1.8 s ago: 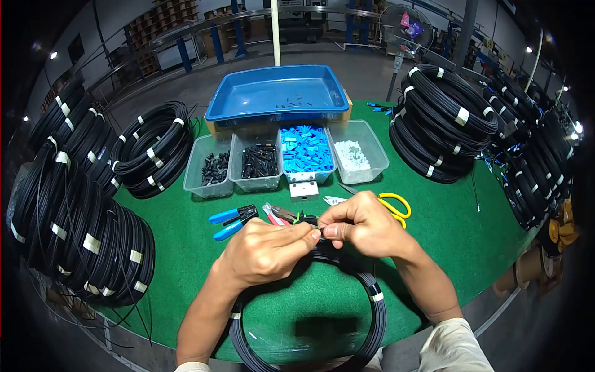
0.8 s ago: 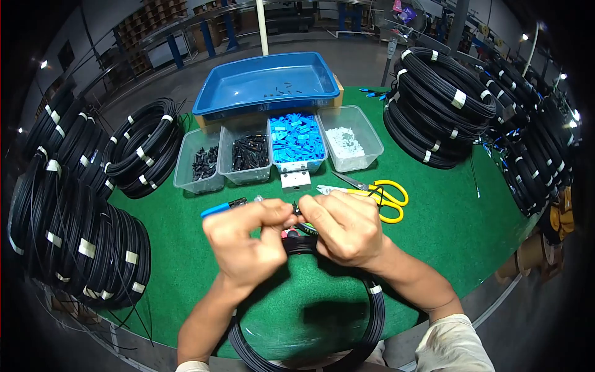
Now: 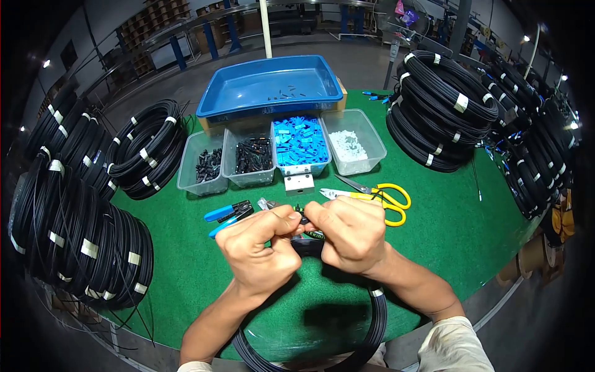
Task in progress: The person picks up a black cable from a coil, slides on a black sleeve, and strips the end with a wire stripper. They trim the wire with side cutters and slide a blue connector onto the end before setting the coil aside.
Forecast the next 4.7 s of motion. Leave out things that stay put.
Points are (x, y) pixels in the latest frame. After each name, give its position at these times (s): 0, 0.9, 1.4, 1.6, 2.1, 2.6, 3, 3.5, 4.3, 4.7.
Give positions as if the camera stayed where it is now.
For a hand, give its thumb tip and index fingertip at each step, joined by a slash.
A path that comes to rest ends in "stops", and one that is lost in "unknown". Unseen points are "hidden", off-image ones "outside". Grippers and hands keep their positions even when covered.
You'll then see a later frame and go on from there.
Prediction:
black connector sleeve: (303, 219) (302, 219) (298, 213) (302, 221) (309, 201) (289, 196) (291, 203) (297, 201) (298, 211) (296, 208)
left hand: (282, 223)/(289, 220) (282, 225)/(287, 222) (277, 220)/(283, 215) (279, 228)/(286, 222) (293, 205)/(290, 188) (276, 196)/(271, 181) (278, 199)/(274, 192) (288, 202)/(282, 185) (278, 204)/(265, 205) (281, 201)/(259, 198)
right hand: (316, 226)/(309, 205) (306, 216)/(305, 213) (315, 219)/(312, 204) (312, 225)/(309, 211) (319, 201)/(315, 195) (332, 205)/(303, 187) (334, 211)/(296, 197) (325, 209)/(299, 199) (313, 222)/(298, 208) (313, 221)/(301, 205)

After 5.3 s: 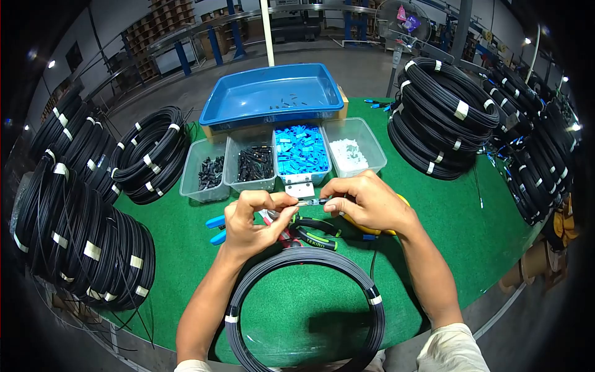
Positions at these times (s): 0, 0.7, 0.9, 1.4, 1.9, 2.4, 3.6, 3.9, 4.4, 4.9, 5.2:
coiled black cable with white tape: (305, 313) (301, 300) (300, 295) (301, 295) (300, 296) (301, 299) (300, 315) stops
black connector sleeve: (321, 201) (326, 167) (328, 164) (329, 163) (328, 165) (328, 165) (316, 181) (313, 187) (315, 193) (312, 203) (311, 204)
blue connector housing: hidden hidden hidden hidden hidden hidden (278, 185) (283, 190) (294, 196) (291, 206) (292, 206)
left hand: (293, 207)/(268, 199) (282, 168)/(292, 162) (285, 166)/(296, 160) (285, 163)/(297, 153) (294, 164)/(300, 159) (293, 164)/(300, 158) (278, 193)/(243, 134) (281, 199)/(245, 135) (292, 205)/(270, 147) (292, 211)/(293, 175) (290, 212)/(293, 181)
right hand: (327, 204)/(325, 199) (336, 170)/(335, 163) (337, 167)/(334, 160) (335, 166)/(335, 161) (335, 168)/(334, 162) (334, 169)/(335, 164) (328, 186)/(326, 179) (327, 190)/(324, 183) (326, 196)/(327, 188) (325, 203)/(319, 196) (325, 204)/(317, 197)

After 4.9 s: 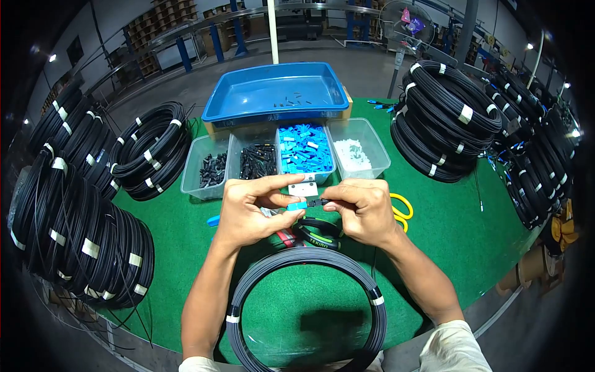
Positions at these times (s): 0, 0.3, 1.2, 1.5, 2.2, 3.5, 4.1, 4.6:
coiled black cable with white tape: (306, 313) (305, 314) (304, 314) (315, 311) (321, 309) (335, 283) (321, 309) (307, 322)
black connector sleeve: (318, 203) (317, 204) (314, 205) (311, 200) (389, 145) (386, 144) (362, 158) (327, 188)
blue connector housing: (297, 206) (298, 206) (296, 207) (293, 202) (377, 139) (377, 138) (347, 155) (311, 188)
small white dust cap: hidden hidden hidden hidden hidden hidden (327, 151) (295, 188)
left hand: (298, 211)/(300, 175) (296, 212)/(300, 181) (296, 212)/(300, 176) (291, 208)/(290, 169) (316, 177)/(319, 159) (354, 149)/(351, 145) (324, 155)/(324, 150) (287, 194)/(286, 185)
right hand: (331, 203)/(326, 196) (331, 205)/(324, 197) (324, 206)/(319, 200) (324, 205)/(322, 196) (396, 152)/(394, 146) (394, 150)/(394, 148) (373, 164)/(371, 157) (338, 196)/(337, 185)

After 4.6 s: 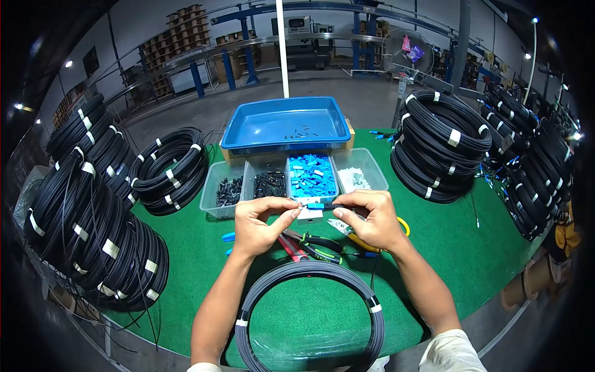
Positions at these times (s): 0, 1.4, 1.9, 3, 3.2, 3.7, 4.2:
black connector sleeve: (329, 206) (328, 212) (328, 222) hidden hidden hidden hidden
blue connector housing: (315, 206) (315, 212) (314, 225) (308, 210) (284, 191) hidden hidden
small white dust cap: (302, 206) (306, 212) (304, 229) hidden hidden hidden hidden
left hand: (295, 211)/(295, 204) (300, 216)/(300, 204) (299, 221)/(297, 207) (339, 284)/(338, 253) (371, 321)/(372, 279) (388, 314)/(376, 301) (382, 319)/(362, 300)
right hand: (337, 213)/(337, 204) (337, 217)/(337, 210) (337, 222)/(334, 215) (341, 211)/(327, 197) (335, 208)/(311, 186) (338, 220)/(321, 206) (327, 255)/(321, 249)

